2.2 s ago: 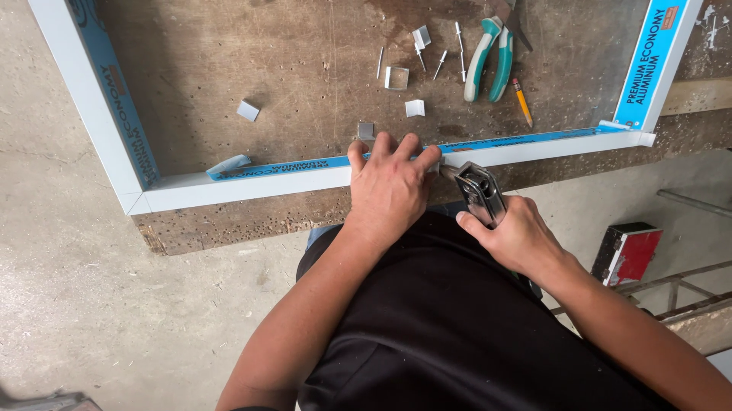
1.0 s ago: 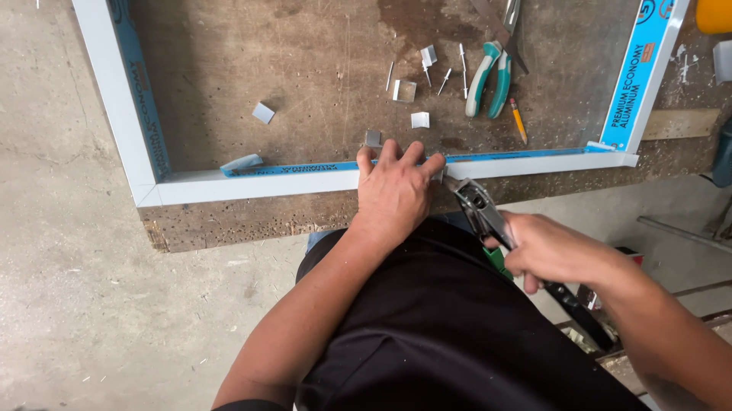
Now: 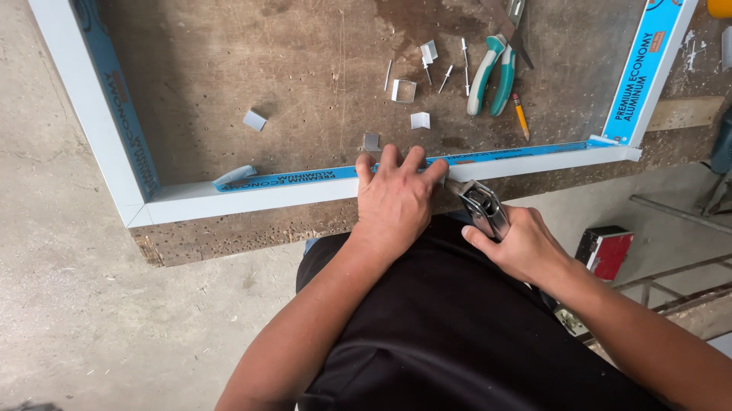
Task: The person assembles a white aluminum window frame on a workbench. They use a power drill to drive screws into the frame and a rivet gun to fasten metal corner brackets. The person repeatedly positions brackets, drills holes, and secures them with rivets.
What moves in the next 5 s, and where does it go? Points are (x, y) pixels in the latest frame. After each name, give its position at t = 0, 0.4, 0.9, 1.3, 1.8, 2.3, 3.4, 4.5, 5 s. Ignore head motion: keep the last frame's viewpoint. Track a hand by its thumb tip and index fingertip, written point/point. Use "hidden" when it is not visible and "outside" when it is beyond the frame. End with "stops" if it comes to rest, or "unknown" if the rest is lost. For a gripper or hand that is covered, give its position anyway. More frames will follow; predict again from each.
hand rivet gun with green and black handles: (499, 232) (499, 229) (498, 227) (498, 237) (501, 241) (497, 234) (552, 219) (601, 59) (601, 59)
short square aluminum tube offcut: (404, 90) (404, 90) (404, 90) (404, 90) (404, 90) (404, 90) (404, 90) (404, 90) (430, 101)
left hand: (422, 183)/(434, 176) (424, 180)/(432, 177) (425, 187)/(435, 173) (420, 182)/(435, 175) (418, 183)/(436, 176) (416, 184)/(434, 176) (415, 189)/(429, 169) (370, 229)/(369, 200) (374, 244)/(374, 214)
right hand: (467, 231)/(493, 242) (465, 228)/(495, 240) (465, 230)/(491, 240) (484, 255)/(499, 246) (484, 254)/(502, 246) (466, 237)/(487, 238) (518, 201)/(531, 231) (464, 72)/(478, 30) (433, 122)/(421, 104)

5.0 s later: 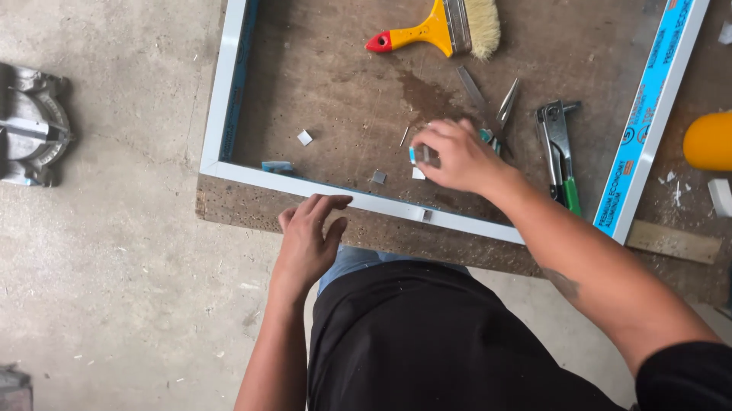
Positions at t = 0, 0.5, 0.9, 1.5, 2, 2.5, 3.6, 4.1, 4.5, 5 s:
short square aluminum tube offcut: (422, 154) (430, 229) (437, 232) (428, 216) stops
left hand: (346, 223)/(353, 202) (423, 243)/(428, 230) (422, 246)/(436, 224) (392, 211)/(395, 190) (391, 211)/(394, 192) (394, 220)/(399, 199) (405, 226)/(405, 205) stops
right hand: (422, 170)/(415, 154) (440, 225)/(419, 216) (434, 241)/(438, 219) (424, 225)/(425, 205) stops

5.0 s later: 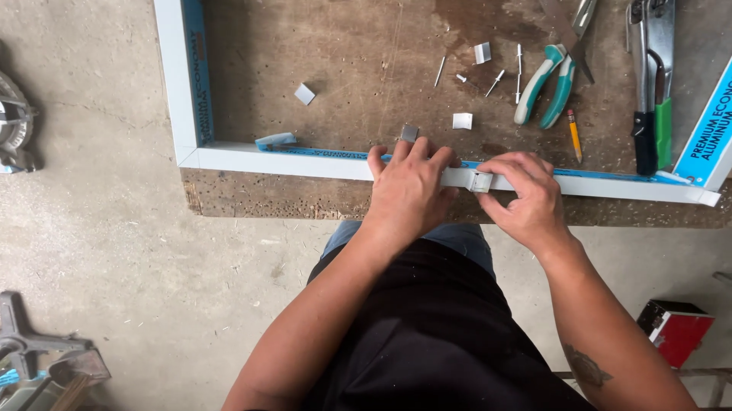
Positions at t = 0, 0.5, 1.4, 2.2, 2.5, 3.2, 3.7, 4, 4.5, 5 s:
short square aluminum tube offcut: (480, 180) (481, 183) (481, 183) (482, 184) (482, 184) (483, 184) (490, 185) stops
left hand: (451, 198)/(446, 170) (452, 198)/(455, 168) (474, 199)/(468, 166) (477, 198)/(464, 165) (478, 197)/(464, 166) (490, 186)/(474, 169) (489, 181)/(476, 173) (495, 178)/(479, 173) (487, 179)/(473, 176) (478, 192)/(476, 170)
right hand: (477, 190)/(479, 170) (494, 205)/(506, 157) (504, 208)/(525, 157) (491, 193)/(499, 175) (493, 192)/(500, 174) (493, 192)/(500, 175) (500, 192)/(506, 177) (503, 192)/(510, 176) (506, 192)/(511, 177) (496, 194)/(506, 178)

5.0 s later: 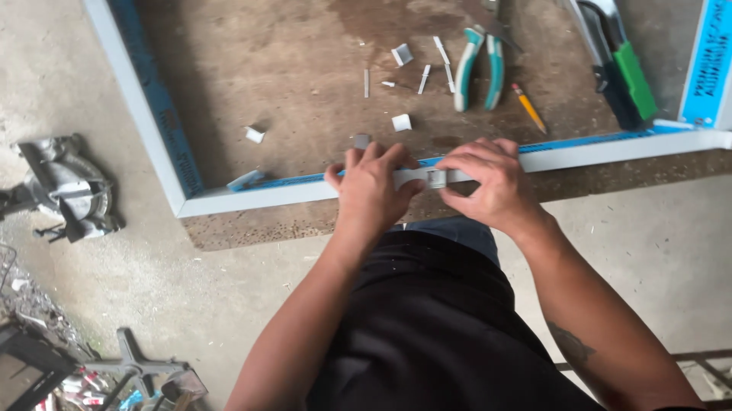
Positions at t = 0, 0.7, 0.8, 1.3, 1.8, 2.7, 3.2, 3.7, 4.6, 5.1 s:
short square aluminum tube offcut: (436, 178) (434, 176) (435, 176) (434, 177) (434, 178) (431, 177) (430, 184) (594, 26) (570, 52) (570, 52)
left hand: (419, 189)/(412, 169) (437, 194)/(409, 171) (433, 190)/(410, 171) (427, 183)/(413, 172) (415, 195)/(408, 165) (404, 201)/(404, 174) (404, 209)/(404, 167) (420, 194)/(418, 170) (425, 198)/(419, 169) (426, 191)/(416, 174)
right hand: (438, 188)/(440, 171) (437, 184)/(435, 168) (436, 184)/(435, 167) (436, 180)/(435, 168) (434, 182)/(432, 168) (432, 184)/(429, 167) (432, 193)/(429, 175) (581, 47)/(610, 17) unknown

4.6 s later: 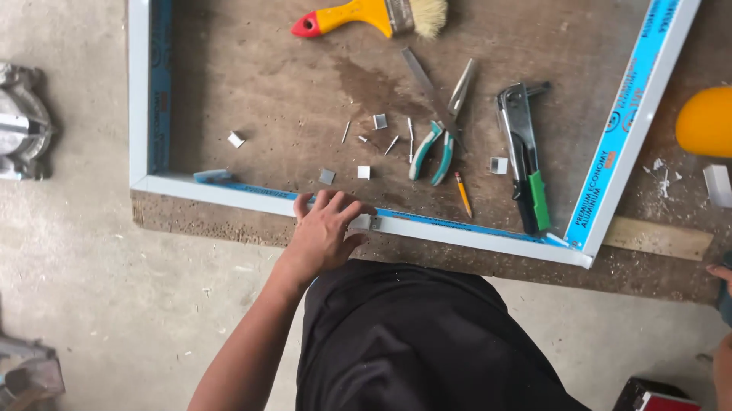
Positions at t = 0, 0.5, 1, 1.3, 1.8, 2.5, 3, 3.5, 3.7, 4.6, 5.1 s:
dark teal corded power drill: hidden hidden (567, 375) (448, 330) (434, 322) (430, 319) (426, 324) (412, 319) (411, 318) (405, 315) (402, 312)
left hand: (361, 241)/(363, 216) (364, 235)/(360, 219) (356, 230)/(364, 217) (357, 231)/(364, 215) (344, 223)/(363, 213) stops

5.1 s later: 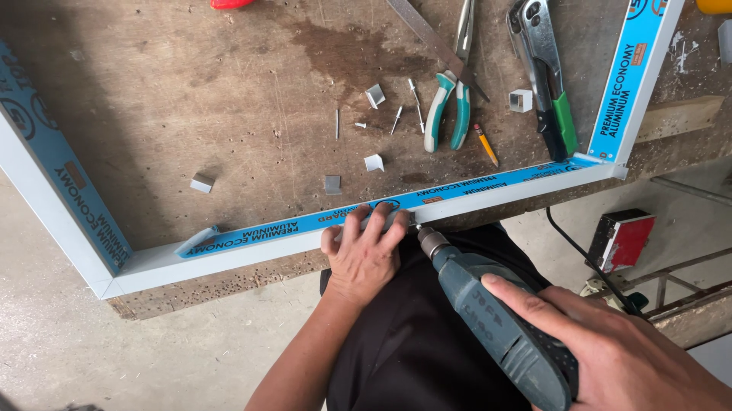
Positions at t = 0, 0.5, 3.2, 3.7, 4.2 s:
dark teal corded power drill: (503, 323) (487, 324) hidden hidden (719, 194)
left hand: (383, 230)/(402, 216) (383, 229)/(402, 213) (377, 242)/(384, 206) (364, 239)/(388, 212) (389, 249)/(395, 209)
right hand: (515, 408)/(486, 272) (545, 397)/(472, 282) unknown

